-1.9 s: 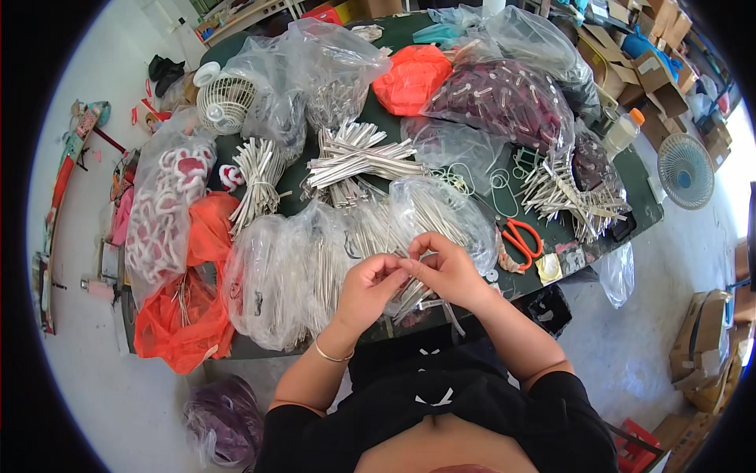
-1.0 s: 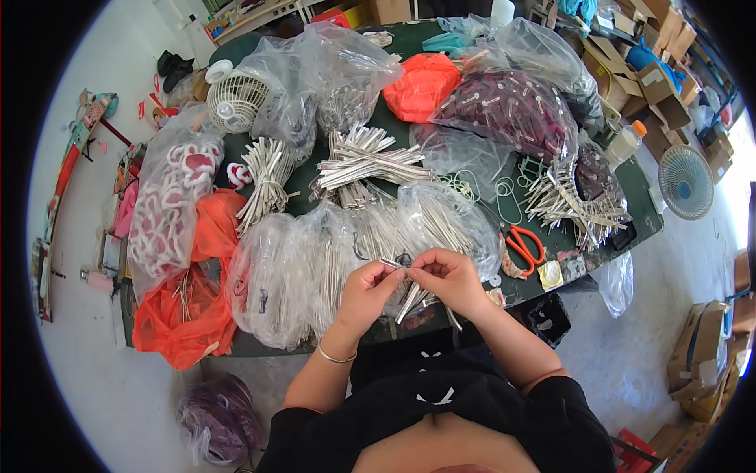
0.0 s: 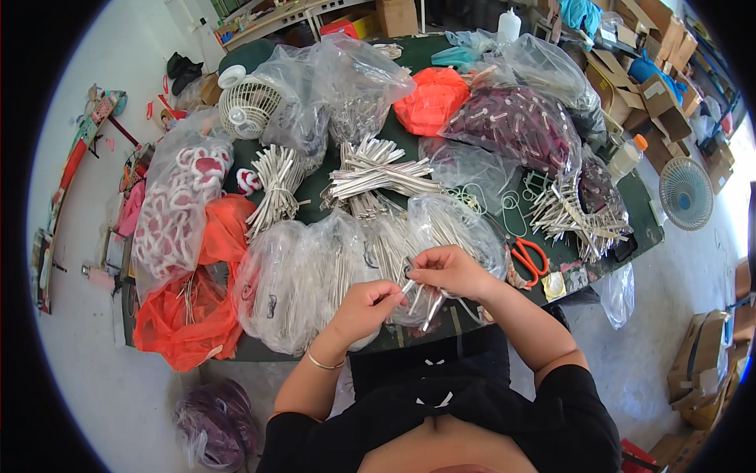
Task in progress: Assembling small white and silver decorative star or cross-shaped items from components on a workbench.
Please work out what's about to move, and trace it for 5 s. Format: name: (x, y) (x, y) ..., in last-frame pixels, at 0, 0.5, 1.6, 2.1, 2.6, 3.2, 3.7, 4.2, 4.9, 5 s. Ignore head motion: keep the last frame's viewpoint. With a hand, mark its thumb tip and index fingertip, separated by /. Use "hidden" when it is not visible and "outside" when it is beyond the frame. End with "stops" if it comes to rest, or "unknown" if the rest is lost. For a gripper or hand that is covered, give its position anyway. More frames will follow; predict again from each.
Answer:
comb-shaped silver strip assembly: (423, 300) (407, 285) (418, 282) stops
thin silver strip: hidden hidden hidden hidden (447, 233) (422, 219) (410, 265) (403, 284) (419, 289) (419, 298)
left hand: (400, 296)/(402, 304) (398, 285)/(396, 289) (382, 288)/(381, 275) (374, 287)/(377, 279) (378, 287)/(381, 281) (398, 257)/(401, 250) (375, 250)/(383, 246) (374, 264)/(382, 261) (410, 306)/(411, 302) (410, 309)/(412, 303)
right hand: (413, 275)/(411, 275) (460, 226)/(462, 219) (473, 219)/(474, 208) (441, 242)/(446, 236) (462, 240)/(465, 241) (448, 239)/(443, 240) (435, 269)/(431, 264) (424, 292)/(421, 283) (431, 285)/(426, 279) (432, 292)/(427, 287)

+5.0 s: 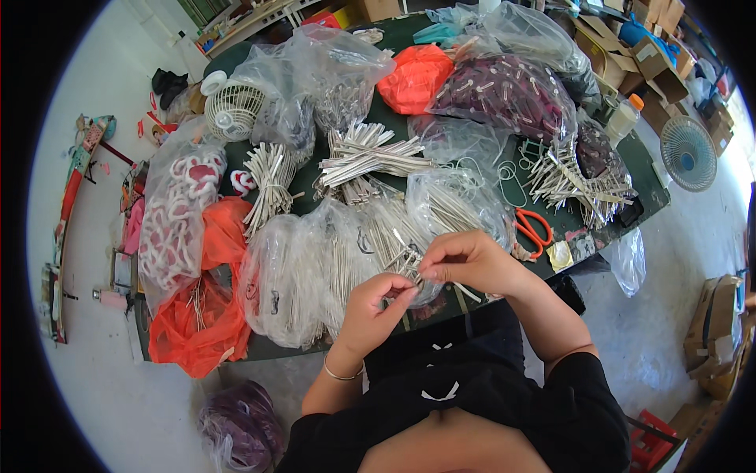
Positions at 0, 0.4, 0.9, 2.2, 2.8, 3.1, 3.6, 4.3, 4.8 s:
comb-shaped silver strip assembly: (405, 259) (405, 259) (405, 259) (405, 259) (405, 259) (419, 259) (418, 265) (425, 273) (440, 269)
thin silver strip: (418, 279) (421, 322) (403, 258) (415, 229) (404, 235) (401, 242) (393, 245) (394, 250) (404, 269)
left hand: (410, 292)/(412, 286) (414, 308)/(432, 316) (401, 274)/(403, 266) (399, 240)/(391, 237) (395, 241)/(389, 240) (395, 246)/(389, 239) (392, 250)/(380, 235) (391, 253)/(373, 237) (389, 266)/(386, 247)
right hand: (430, 272)/(424, 267) (436, 310)/(425, 308) (417, 257)/(405, 244) (431, 228)/(431, 226) (416, 231)/(414, 231) (413, 245)/(414, 238) (408, 254)/(404, 245) (396, 243)/(393, 235) (404, 233)/(399, 235)

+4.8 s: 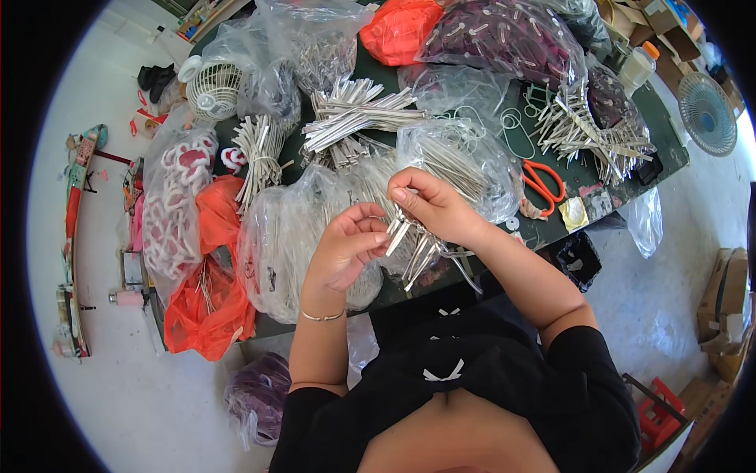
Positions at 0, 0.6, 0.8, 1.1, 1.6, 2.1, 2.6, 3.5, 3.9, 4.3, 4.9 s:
comb-shaped silver strip assembly: (419, 245) (415, 247) (427, 254) (438, 259) (401, 238) (410, 248) (424, 258) (407, 239) (396, 228) (392, 230) (396, 215)
left hand: (382, 231)/(379, 211) (396, 218)/(398, 217) (404, 230)/(407, 228) (399, 253)/(401, 251) (385, 226)/(388, 226) (398, 242)/(399, 237) (395, 268)/(400, 259) (406, 246)/(409, 240) (412, 244)/(418, 239) (399, 242)/(401, 243) (267, 280)/(263, 277)
right hand: (395, 195)/(391, 196) (400, 226)/(406, 215) (410, 225)/(412, 219) (411, 234)/(413, 232) (415, 218)/(402, 209) (411, 233)/(403, 222) (415, 249)/(416, 244) (417, 238)/(413, 226) (409, 229)/(409, 223) (400, 224)/(400, 224) (414, 207)/(411, 191)

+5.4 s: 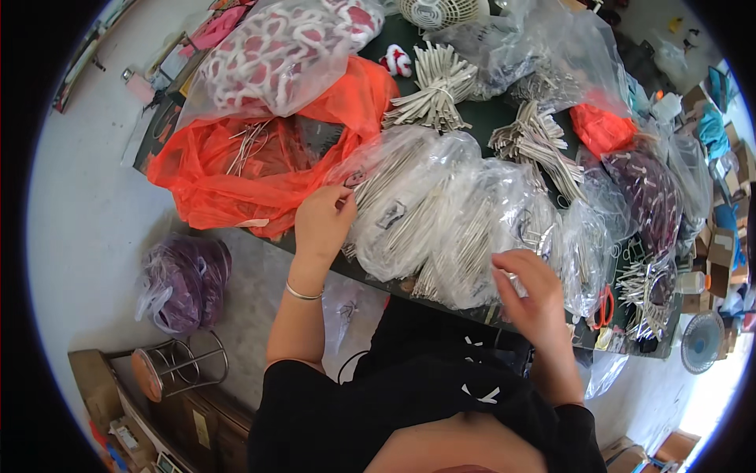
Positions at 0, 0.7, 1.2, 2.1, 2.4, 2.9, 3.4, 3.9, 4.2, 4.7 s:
comb-shaped silver strip assembly: (533, 235) (533, 235) (533, 235) (533, 235) (533, 235) (533, 235) (533, 235) (533, 235) (522, 250) (524, 283)
thin silver strip: hidden hidden hidden (596, 322) (597, 324) (540, 331) (534, 340) (538, 347) (537, 347) (530, 333)
left hand: (351, 199)/(347, 197) (362, 209)/(358, 209) (352, 197)/(350, 192) (557, 369)/(570, 334) (560, 333)/(569, 322) (508, 316)/(514, 301) (521, 339)/(529, 332) (544, 327)/(550, 322) (533, 301)/(545, 295) (505, 331)/(521, 332)
right hand: (502, 272)/(504, 257) (417, 282)/(410, 267) (432, 314)/(428, 303) (577, 344)/(565, 343) (612, 323)/(611, 316) (575, 352)/(579, 343) (544, 347)/(550, 339) (554, 350)/(558, 345) (553, 352)/(556, 347) (548, 325)/(546, 322)

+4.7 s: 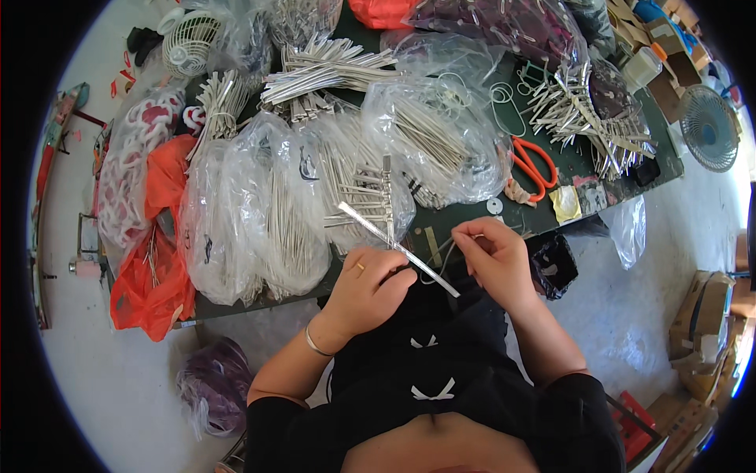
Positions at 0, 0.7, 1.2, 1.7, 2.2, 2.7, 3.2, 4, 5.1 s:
comb-shaped silver strip assembly: (384, 214) (386, 210) (384, 210) (384, 210) (393, 206) (402, 211) stops
thin silver strip: (441, 263) (417, 269) (399, 268) (401, 268) (408, 271) (412, 285) (414, 291) (419, 292) (422, 265)
left hand: (404, 279)/(415, 272) (402, 279)/(405, 271) (394, 263)/(397, 266) (395, 267)/(405, 264) (400, 275)/(405, 275) (384, 265)/(400, 261) (410, 269)/(425, 273) (424, 276)/(427, 278) (412, 273)/(421, 261)
right hand: (458, 240)/(456, 238) (439, 252)/(439, 243) (416, 262)/(418, 253) (431, 279)/(410, 267) (400, 243)/(405, 251) (417, 238)/(417, 256) (413, 257)/(413, 266) (418, 243)/(416, 256) (434, 271)/(435, 256)

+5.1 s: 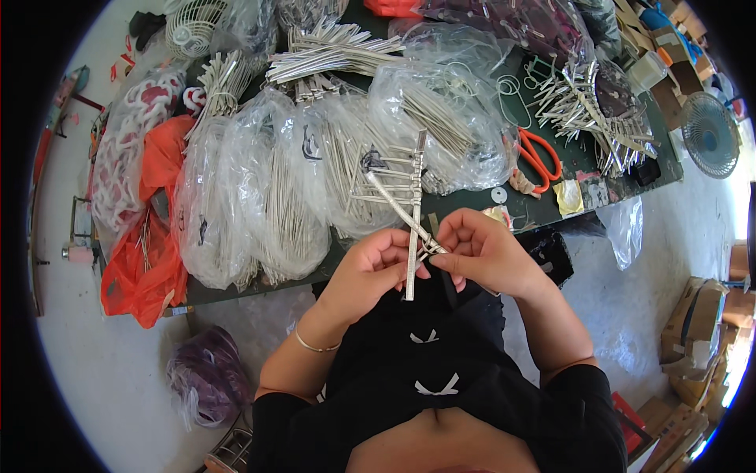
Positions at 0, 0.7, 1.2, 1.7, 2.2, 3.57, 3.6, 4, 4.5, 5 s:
comb-shaped silver strip assembly: (410, 200) (406, 205) (413, 192) (417, 171) (403, 177) stops
thin silver strip: hidden hidden hidden hidden hidden (354, 241) (356, 239) (389, 244) (430, 290) (444, 256)
left hand: (414, 259)/(424, 248) (416, 254)/(424, 252) (425, 245)/(433, 250) (269, 224)/(270, 221) (241, 232)/(233, 236) (346, 241)/(351, 243) (349, 239)/(354, 241) (335, 223)/(334, 219) (427, 274)/(433, 279) (429, 270)/(427, 264)
right hand: (438, 258)/(439, 242) (432, 260)/(432, 248) (430, 235)/(428, 236) (433, 210)/(433, 209) (456, 219)/(455, 200) (393, 283)/(389, 269) (401, 279)/(399, 265) (465, 268)/(462, 257) (467, 276)/(454, 274) (459, 255)/(456, 241)

